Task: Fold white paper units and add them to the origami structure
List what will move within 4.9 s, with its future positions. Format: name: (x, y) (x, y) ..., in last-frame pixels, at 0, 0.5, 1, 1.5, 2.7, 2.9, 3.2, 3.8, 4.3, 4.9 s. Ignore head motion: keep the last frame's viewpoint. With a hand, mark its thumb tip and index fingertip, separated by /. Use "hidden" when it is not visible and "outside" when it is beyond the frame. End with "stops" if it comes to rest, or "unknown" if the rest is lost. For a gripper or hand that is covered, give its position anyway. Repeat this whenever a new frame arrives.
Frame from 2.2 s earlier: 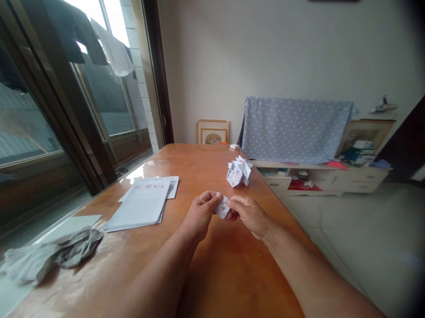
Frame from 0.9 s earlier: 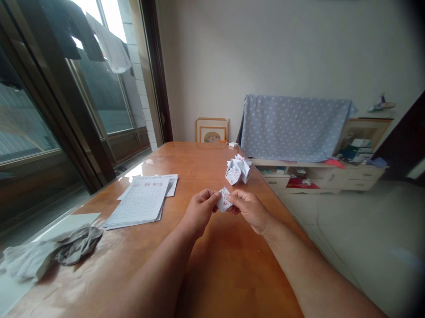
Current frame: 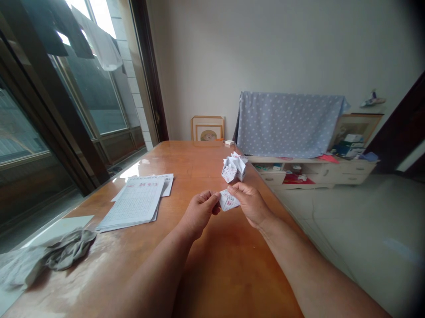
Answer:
folded white paper unit: (228, 201) (221, 196) (225, 197) (223, 201) (219, 194) (220, 194) (221, 195) (224, 202) (222, 201) (218, 189)
left hand: (223, 194)/(220, 207) (220, 194)/(215, 205) (219, 199)/(224, 200) (224, 201)/(221, 208) (216, 190)/(218, 191) (216, 191)/(219, 191) (218, 195)/(221, 191) (222, 196)/(224, 200) (218, 193)/(217, 200) (204, 184)/(201, 190)
right hand: (230, 187)/(231, 196) (227, 189)/(225, 199) (229, 189)/(229, 201) (225, 192)/(222, 196) (231, 186)/(226, 194) (230, 186)/(225, 195) (228, 191)/(225, 197) (226, 192)/(224, 196) (229, 190)/(227, 193) (237, 183)/(237, 187)

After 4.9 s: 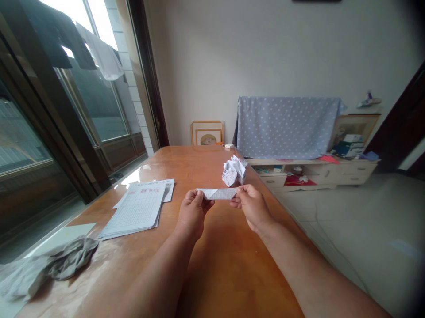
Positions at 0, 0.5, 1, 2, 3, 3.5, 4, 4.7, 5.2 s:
folded white paper unit: (218, 193) (222, 194) (221, 200) (229, 215) (228, 214) (227, 214) (228, 215) (224, 217) (223, 216)
left hand: (204, 189)/(202, 195) (217, 193)/(214, 194) (219, 197)/(213, 197) (221, 224)/(230, 225) (226, 228)/(233, 230) (220, 225)/(230, 226) (221, 225)/(229, 226) (220, 223)/(229, 217) (211, 222)/(220, 208)
right hand: (237, 187)/(237, 191) (236, 188)/(236, 191) (229, 192)/(231, 191) (233, 213)/(234, 212) (238, 230)/(225, 221) (236, 231)/(230, 228) (235, 231)/(234, 224) (230, 230)/(225, 221) (225, 228)/(224, 226)

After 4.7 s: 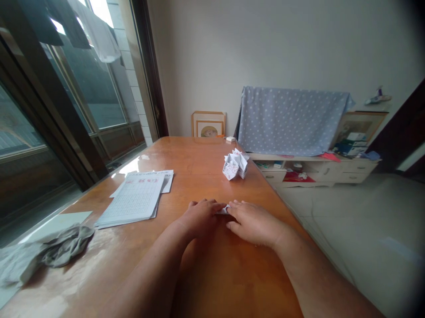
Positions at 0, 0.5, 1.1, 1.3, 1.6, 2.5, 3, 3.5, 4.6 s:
left hand: (220, 216)/(229, 210) (210, 214)/(220, 201) (211, 213)/(219, 203) (213, 213)/(219, 203) (212, 213)/(219, 203) (219, 209)/(222, 201) (218, 209)/(222, 201) (222, 210)/(223, 202) (219, 210)/(224, 203)
right hand: (230, 223)/(225, 214) (225, 221)/(223, 219) (221, 222)/(218, 216) (221, 223)/(217, 214) (218, 222)/(215, 215) (223, 209)/(239, 210) (224, 212)/(237, 210) (239, 215)/(245, 213) (239, 198)/(240, 199)

